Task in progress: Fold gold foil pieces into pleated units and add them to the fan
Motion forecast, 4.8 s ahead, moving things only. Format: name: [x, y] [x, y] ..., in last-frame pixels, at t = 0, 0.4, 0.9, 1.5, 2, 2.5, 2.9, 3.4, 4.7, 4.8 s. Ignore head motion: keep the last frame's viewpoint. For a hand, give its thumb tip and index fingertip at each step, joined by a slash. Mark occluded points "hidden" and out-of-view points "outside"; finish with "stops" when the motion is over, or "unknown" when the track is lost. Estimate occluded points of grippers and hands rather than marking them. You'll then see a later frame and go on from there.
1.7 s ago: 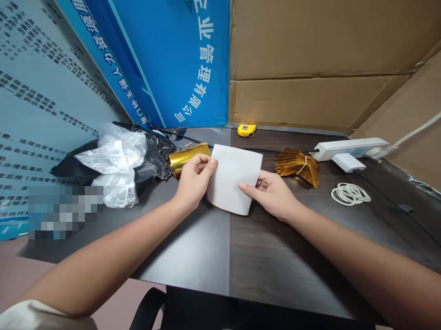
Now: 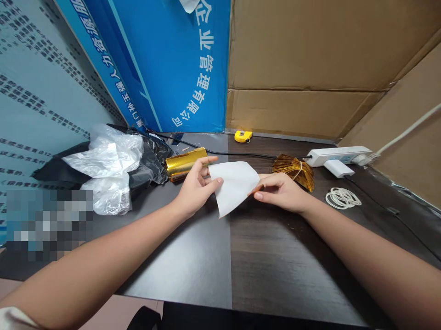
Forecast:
gold foil sheet with white backing: [234, 185] [237, 183] [239, 202] [231, 207] [229, 211] [229, 212] [229, 214] [228, 210] [228, 214] [229, 214]
left hand: [228, 178]/[216, 160] [234, 194]/[231, 169] [243, 196]/[243, 186] [238, 187]/[225, 198] [239, 188]/[226, 198] [236, 187]/[226, 199] [236, 188]/[225, 200] [231, 185]/[224, 197] [227, 199]/[230, 196] [227, 201]/[230, 197]
right hand: [251, 197]/[249, 200] [249, 179]/[257, 184] [240, 188]/[247, 178] [234, 195]/[236, 193] [235, 192]/[238, 198] [236, 192]/[241, 200] [241, 186]/[242, 199] [234, 190]/[246, 204] [234, 207]/[233, 203] [235, 210]/[233, 204]

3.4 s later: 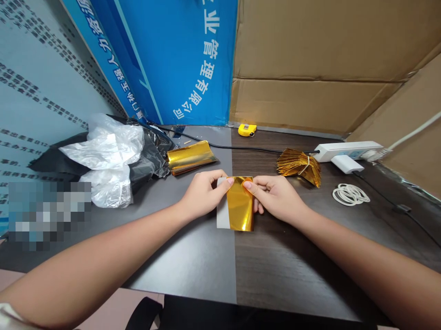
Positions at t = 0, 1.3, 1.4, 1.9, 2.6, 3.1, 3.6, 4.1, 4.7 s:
left hand: [236, 178]/[228, 191] [231, 194]/[233, 190] [231, 195]/[233, 191] [231, 198]/[233, 190] [230, 208]/[231, 194] [230, 224]/[231, 193] stops
right hand: [240, 183]/[251, 199] [238, 202]/[236, 198] [239, 204]/[237, 198] [240, 224]/[235, 192] [231, 221]/[234, 186] stops

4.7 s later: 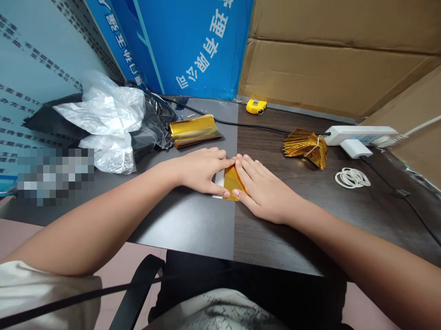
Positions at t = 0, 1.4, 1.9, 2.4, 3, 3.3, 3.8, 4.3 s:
gold foil sheet with white backing: [232, 181] [234, 180] [235, 180] [235, 180] [231, 182] [233, 175] [236, 167] [238, 166]
left hand: [229, 196]/[233, 168] [228, 196]/[237, 159] [228, 195]/[236, 162] [230, 196]/[238, 161] [231, 188]/[239, 162] [238, 181]/[236, 151] [226, 169]/[231, 153] [230, 171]/[224, 160]
right hand: [233, 191]/[236, 163] [263, 220]/[241, 186] [261, 205]/[244, 189] [255, 180]/[247, 170] [244, 174]/[242, 167] [244, 173]/[257, 172] [249, 174]/[258, 171] [254, 170]/[264, 175]

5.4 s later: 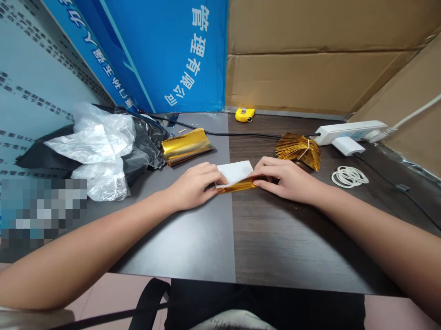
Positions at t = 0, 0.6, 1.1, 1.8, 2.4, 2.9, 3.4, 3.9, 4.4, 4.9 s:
gold foil sheet with white backing: [234, 177] [237, 177] [236, 181] [233, 182] [231, 182] [227, 192] stops
left hand: [221, 186]/[223, 186] [217, 186]/[226, 188] [219, 197]/[231, 191] [221, 209]/[236, 201] [219, 211]/[235, 202] [223, 238]/[240, 216] [221, 244]/[241, 215] [226, 229]/[239, 213] [223, 198]/[233, 189] [225, 194]/[231, 179]
right hand: [255, 181]/[249, 181] [260, 181]/[250, 183] [257, 192]/[248, 183] [240, 196]/[234, 178] [240, 197]/[234, 179] [240, 201]/[224, 186] [242, 197]/[227, 179] [240, 197]/[227, 177] [238, 207]/[227, 176] [238, 209]/[229, 169]

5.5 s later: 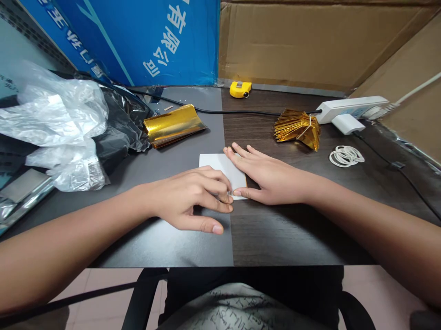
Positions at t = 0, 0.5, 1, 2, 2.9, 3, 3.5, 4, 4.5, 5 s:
gold foil sheet with white backing: [223, 175] [222, 178] [225, 177] [233, 175] stops
left hand: [223, 233]/[232, 219] [202, 200]/[213, 171] [211, 185]/[218, 158] [218, 198]/[232, 182] [217, 208]/[239, 190] stops
right hand: [233, 193]/[224, 153] [234, 191]/[222, 168] [232, 192]/[223, 174] [239, 192]/[236, 185] [240, 190]/[239, 185] stops

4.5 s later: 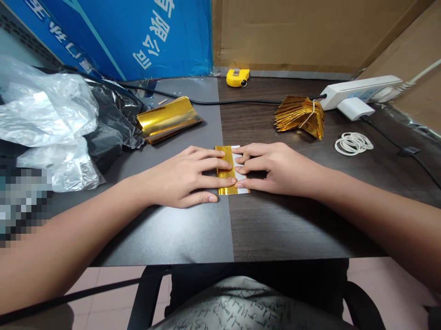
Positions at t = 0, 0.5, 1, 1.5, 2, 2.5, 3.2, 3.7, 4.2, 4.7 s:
left hand: [216, 202]/[235, 185] [215, 202]/[236, 184] [216, 202]/[236, 187] [214, 205]/[231, 188] [213, 220]/[223, 206] [208, 174]/[215, 172] [208, 166]/[218, 160] [212, 158]/[218, 147] [215, 185]/[224, 170] [217, 203]/[215, 205]
right hand: [238, 182]/[240, 179] [236, 183]/[240, 180] [233, 185]/[229, 169] [230, 187]/[222, 171] [230, 186]/[227, 175] [229, 189]/[226, 171] [229, 188]/[223, 171] [229, 187]/[225, 168] [230, 184]/[225, 167] [232, 182]/[230, 165]

